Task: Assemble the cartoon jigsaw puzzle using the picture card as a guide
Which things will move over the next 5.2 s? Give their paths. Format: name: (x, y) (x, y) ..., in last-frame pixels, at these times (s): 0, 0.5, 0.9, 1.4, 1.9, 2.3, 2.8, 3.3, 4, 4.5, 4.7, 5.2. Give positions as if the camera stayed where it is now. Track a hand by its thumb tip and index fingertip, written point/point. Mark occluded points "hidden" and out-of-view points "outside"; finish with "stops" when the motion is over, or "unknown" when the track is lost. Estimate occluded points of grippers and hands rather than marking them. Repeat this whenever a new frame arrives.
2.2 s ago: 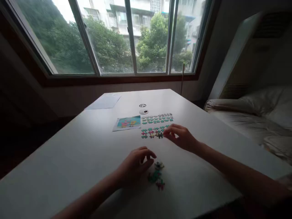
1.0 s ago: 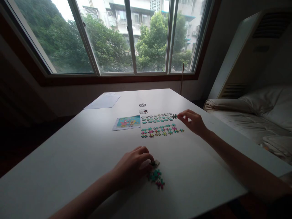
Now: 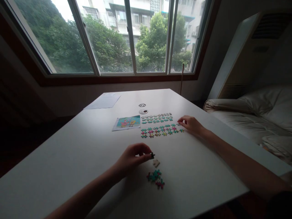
dark green jigsaw piece: (152, 156) (153, 148) (153, 148) (164, 129) (162, 128) (162, 117) (166, 112) (175, 113) stops
teal jigsaw piece: (156, 163) (156, 163) (156, 163) (158, 161) (154, 161) (140, 159) (137, 153) (136, 145) (155, 145) (154, 149) (155, 150) (167, 125)
left hand: (151, 156)/(150, 156) (152, 148)/(151, 146) (151, 148)/(150, 146) (149, 163)/(158, 160) (148, 164)/(157, 162) (138, 160)/(142, 160) (137, 154)/(140, 156) (135, 143)/(135, 149) (155, 150)/(153, 153) (153, 151)/(152, 153) (154, 150)/(153, 154) (151, 167)/(152, 167)
right hand: (179, 123)/(178, 123) (157, 149)/(156, 147) (158, 148)/(157, 148) (168, 130)/(167, 130) (167, 129)/(166, 130) (165, 117)/(165, 117) (168, 112)/(169, 112) (155, 127)/(154, 127) (158, 150)/(157, 143) (158, 152)/(158, 145) (158, 154)/(156, 148) (169, 129)/(169, 125)

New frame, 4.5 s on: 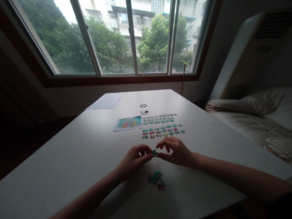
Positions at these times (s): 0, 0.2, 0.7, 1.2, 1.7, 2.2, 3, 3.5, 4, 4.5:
teal jigsaw piece: (154, 153) (155, 154) (167, 129) (168, 124) (176, 122) stops
teal jigsaw piece: (151, 178) (151, 178) (151, 178) (151, 178) (151, 178) (151, 178) (153, 174) (152, 155) (154, 155) (167, 128)
left hand: (153, 155)/(152, 157) (154, 155)/(153, 158) (151, 172)/(152, 171) (151, 174)/(153, 173) (151, 170)/(154, 170) (152, 170)/(155, 171) (153, 180)/(158, 175) (154, 156)/(153, 156) (155, 157)/(155, 157) (151, 171)/(156, 169)
right hand: (158, 157)/(157, 149) (158, 159)/(156, 152) (169, 132)/(169, 128) (171, 127)/(171, 124) (178, 122)/(178, 121) (178, 122)/(177, 121) (164, 142)/(163, 143) (159, 154)/(157, 150) (158, 157)/(158, 156) (172, 130)/(171, 130)

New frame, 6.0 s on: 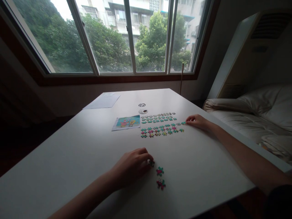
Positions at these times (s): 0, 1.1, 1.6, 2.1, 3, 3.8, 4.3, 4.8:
teal and pink jigsaw piece: (152, 163) (155, 160) (155, 156) (156, 156) (167, 123) (181, 126) stops
teal and pink jigsaw piece: (160, 171) (160, 171) (160, 171) (160, 171) (157, 167) (150, 158) (149, 158) (151, 154)
left hand: (148, 165)/(154, 163) (150, 162)/(153, 159) (155, 156)/(150, 149) (155, 154)/(151, 147) (151, 167)/(159, 165) (147, 160)/(151, 157) (148, 161)/(154, 158) (150, 157)/(149, 157)
right hand: (186, 123)/(186, 123) (161, 152)/(159, 152) (160, 155)/(156, 153) (160, 156)/(159, 156) (172, 125)/(171, 125) (183, 126)/(184, 126) (184, 126)/(183, 126) (167, 141)/(166, 142)

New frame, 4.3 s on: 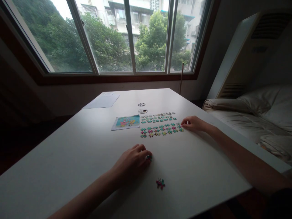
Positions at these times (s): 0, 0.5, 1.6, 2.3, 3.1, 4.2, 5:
teal and pink jigsaw piece: (149, 157) (151, 154) (155, 144) (165, 124) (178, 123) (189, 126) (189, 126)
pink and green jigsaw piece: (160, 184) (160, 184) (160, 184) (161, 182) hidden (152, 153) (155, 150)
left hand: (148, 160)/(153, 157) (149, 157)/(149, 156) (155, 146)/(150, 149) (159, 182)/(164, 179) (148, 163)/(151, 163) (151, 151)/(152, 150) (151, 152)/(150, 149)
right hand: (183, 126)/(182, 126) (166, 141)/(165, 142) (160, 146)/(159, 145) (169, 126)/(168, 126) (180, 124)/(181, 124) (166, 142)/(165, 142) (160, 149)/(159, 149)

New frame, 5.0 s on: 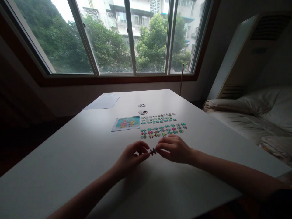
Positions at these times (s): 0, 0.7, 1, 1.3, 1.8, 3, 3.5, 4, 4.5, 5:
cartoon picture card: (126, 123) (126, 123) (126, 123) (128, 124) (126, 125) (128, 153) (136, 162) (147, 162) (151, 163) (150, 162)
pink and green jigsaw piece: (153, 151) (168, 124) (169, 124) (171, 123) (188, 124) (190, 127) stops
left hand: (150, 154)/(148, 151) (142, 149)/(143, 152) (132, 139)/(132, 133) (131, 140)/(131, 131) (131, 140)/(130, 130) (125, 197)/(133, 170) (109, 172)/(120, 144) (131, 178)/(134, 147) (134, 176)/(136, 150) (134, 177)/(136, 151)
right hand: (158, 151)/(157, 151) (174, 124)/(173, 124) (175, 125)/(174, 124) (177, 124)/(175, 123) (191, 124)/(191, 124) (203, 137)/(196, 121) (174, 170)/(158, 142) (165, 173)/(158, 143) (174, 174)/(164, 142) (174, 174)/(164, 142)

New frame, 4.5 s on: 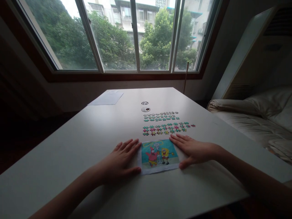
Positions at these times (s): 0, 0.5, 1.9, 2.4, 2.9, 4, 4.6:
cartoon picture card: (158, 156) (158, 156) (158, 156) (158, 156) (159, 156) (151, 154) (135, 154)
turquoise jigsaw piece: (146, 117) (146, 117) (146, 117) (146, 117) (149, 117) (166, 132) (166, 145)
left hand: (140, 169)/(142, 144) (140, 170)/(142, 145) (138, 167)/(142, 146) (138, 168)/(142, 146) (138, 168)/(143, 146) (129, 165)/(134, 146) (160, 168)/(163, 156)
right hand: (182, 170)/(170, 138) (182, 169)/(170, 138) (185, 168)/(171, 142) (160, 121)/(158, 122) (151, 119)/(150, 118) (170, 136)/(167, 134) (168, 147)/(164, 144)

